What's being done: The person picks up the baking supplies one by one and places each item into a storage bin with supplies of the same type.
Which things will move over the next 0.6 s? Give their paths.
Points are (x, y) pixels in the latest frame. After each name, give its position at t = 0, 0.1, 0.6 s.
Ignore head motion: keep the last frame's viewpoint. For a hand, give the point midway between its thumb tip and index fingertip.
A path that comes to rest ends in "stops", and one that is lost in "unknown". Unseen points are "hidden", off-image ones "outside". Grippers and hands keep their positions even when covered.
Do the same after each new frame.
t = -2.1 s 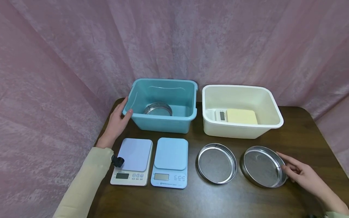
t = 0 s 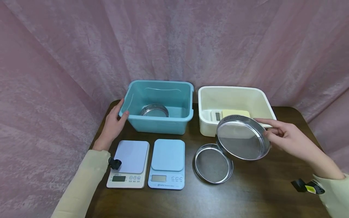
round steel mesh sieve: (243, 138) (240, 135) (229, 119)
right hand: (258, 127) (255, 124) (245, 108)

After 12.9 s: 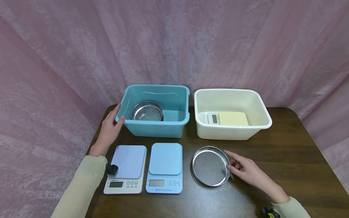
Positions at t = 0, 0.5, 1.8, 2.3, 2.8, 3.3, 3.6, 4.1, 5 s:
round steel mesh sieve: (211, 167) (211, 166) (210, 166) (213, 167) (216, 170) (216, 171) (215, 172) (215, 164) (212, 140)
right hand: (223, 159) (222, 159) (220, 159) (223, 158) (226, 160) (226, 160) (226, 159) (227, 151) (228, 126)

